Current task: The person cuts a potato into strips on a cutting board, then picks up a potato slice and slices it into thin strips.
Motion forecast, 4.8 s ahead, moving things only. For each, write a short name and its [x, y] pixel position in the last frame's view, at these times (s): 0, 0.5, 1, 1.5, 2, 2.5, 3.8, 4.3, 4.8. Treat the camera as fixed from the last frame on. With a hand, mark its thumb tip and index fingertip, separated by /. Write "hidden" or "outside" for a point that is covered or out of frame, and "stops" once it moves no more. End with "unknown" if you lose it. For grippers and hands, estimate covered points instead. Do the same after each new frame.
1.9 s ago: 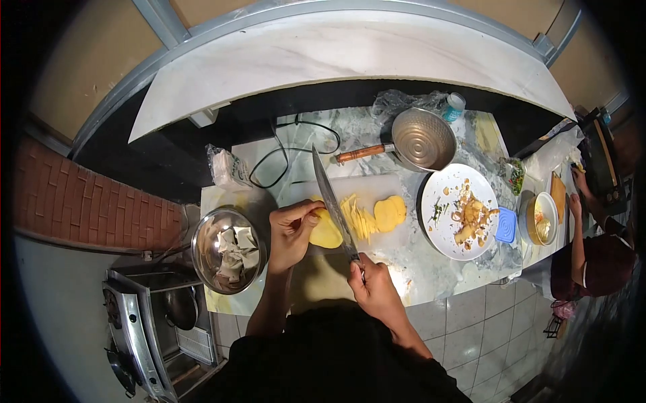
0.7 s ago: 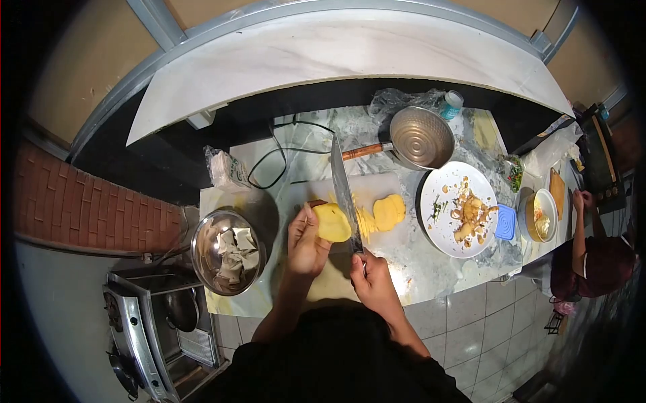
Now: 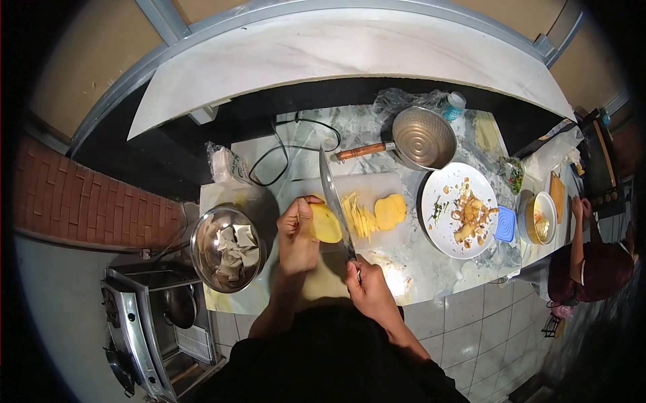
kitchen knife: [338, 214] [335, 219] [344, 205] [338, 213] [347, 201] stops
peeled potato piece: [324, 224] [321, 221] [338, 229] [328, 222] [341, 222] [338, 222] [339, 222] [344, 222] [345, 223]
left hand: [302, 204]/[320, 204] [303, 202]/[321, 204] [318, 209]/[334, 209] [308, 203]/[326, 202] [325, 204]/[339, 204] [322, 203]/[335, 203] [321, 206]/[335, 203] [326, 209]/[341, 207] [322, 205]/[343, 207]
right hand: [348, 264]/[353, 276] [346, 265]/[351, 275] [348, 257]/[353, 268] [344, 259]/[348, 271] [351, 248]/[353, 261] [349, 252]/[351, 266] stops

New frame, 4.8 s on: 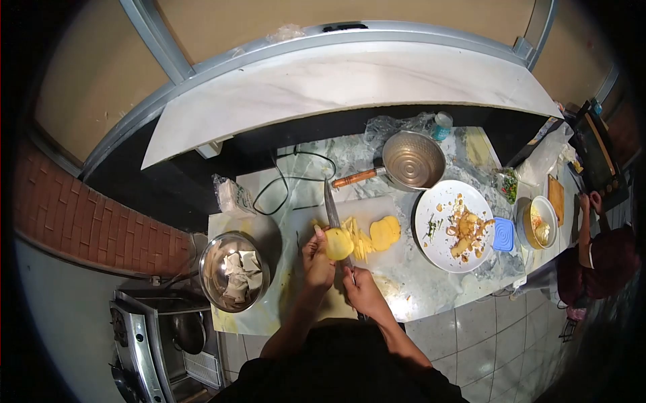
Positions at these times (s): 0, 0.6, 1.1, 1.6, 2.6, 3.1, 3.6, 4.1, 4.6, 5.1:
kitchen knife: [336, 224] [336, 222] [336, 223] [338, 220] [347, 216] [318, 239] [314, 244] [315, 248] stops
peeled potato piece: [338, 244] [339, 243] [338, 240] [342, 241] [348, 236] [319, 248] [310, 251] [311, 250] [312, 247] [316, 248]
left hand: [316, 229]/[336, 230] [319, 231]/[337, 232] [319, 226]/[338, 229] [329, 229]/[342, 232] [333, 238]/[347, 233] [318, 253]/[315, 243] [307, 251]/[298, 237] [308, 249]/[302, 234] [313, 250]/[304, 235] [315, 252]/[305, 235]
right hand: [344, 271]/[345, 283] [342, 267]/[343, 282] [344, 268]/[344, 281] [345, 258]/[345, 274] [352, 260]/[349, 275] [331, 269]/[335, 267] [325, 270]/[328, 265] [326, 279]/[330, 274] stops

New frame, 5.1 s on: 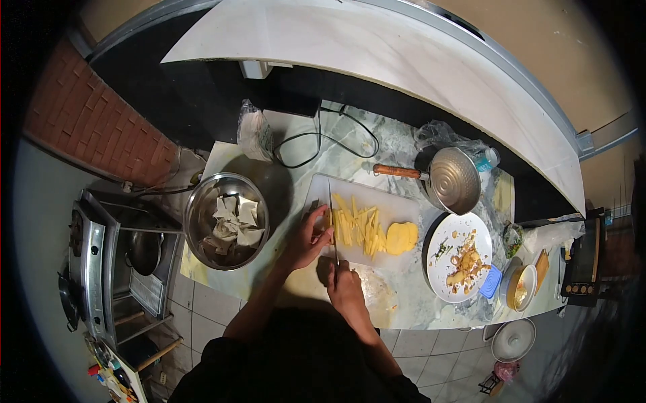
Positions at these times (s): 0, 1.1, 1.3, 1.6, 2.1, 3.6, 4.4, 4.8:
kitchen knife: [334, 231] [329, 225] [329, 224] [329, 226] [332, 229] [369, 220] [343, 231] [340, 232]
oval potato slice: hidden [336, 226] [336, 226] [336, 226] [336, 226] [346, 225] [330, 194] [331, 192]
left hand: [330, 232]/[324, 208] [329, 235]/[325, 213] [327, 233]/[323, 210] [327, 231]/[326, 209] [329, 236]/[323, 213] [346, 215]/[340, 206] [328, 180]/[324, 175] [332, 244]/[330, 218]
right hand: [333, 267]/[338, 257] [328, 259]/[332, 258] [328, 257]/[331, 259] [330, 259]/[333, 262] [335, 262]/[338, 260] [362, 250]/[366, 257] [343, 264]/[344, 264] [343, 271]/[345, 267]

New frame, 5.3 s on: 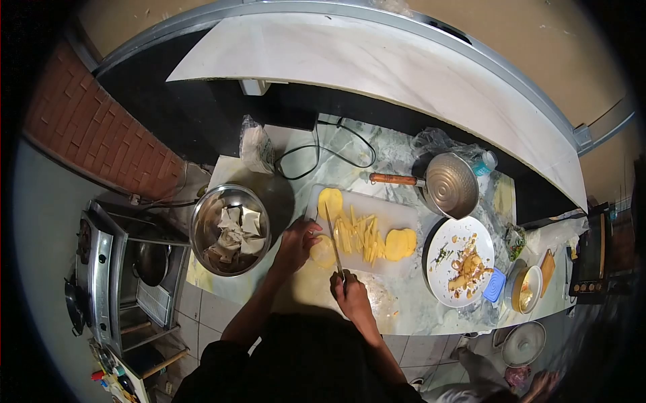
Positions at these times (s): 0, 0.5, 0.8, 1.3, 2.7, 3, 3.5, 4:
left hand: [317, 240]/[316, 229] [329, 229]/[329, 223] [332, 259]/[333, 235] [329, 261]/[328, 236] [333, 254]/[329, 230] stops
right hand: [339, 280]/[342, 276] [344, 279]/[346, 278] [343, 279]/[345, 275] [344, 281]/[346, 277] [344, 267]/[345, 270] [344, 267]/[345, 271] [342, 265]/[345, 270] [347, 272]/[349, 277]

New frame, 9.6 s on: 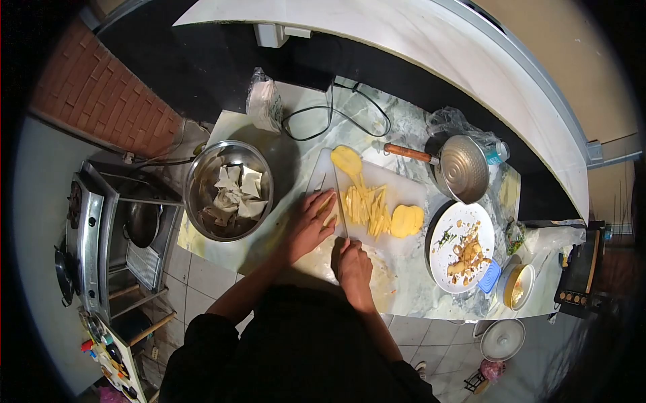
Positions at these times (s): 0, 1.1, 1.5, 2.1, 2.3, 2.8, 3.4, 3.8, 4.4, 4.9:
kitchen knife: [341, 208] [336, 208] [335, 209] [336, 209] [336, 204] [340, 202] [349, 212] [365, 213] [369, 214] [346, 207]
right hand: [345, 241]/[351, 248] [340, 243]/[342, 250] [338, 242]/[341, 251] [338, 241]/[342, 249] [338, 236]/[341, 244] [342, 237]/[346, 240] [348, 235]/[346, 239] [360, 235]/[359, 251] [366, 236]/[361, 251] [345, 243]/[350, 237]

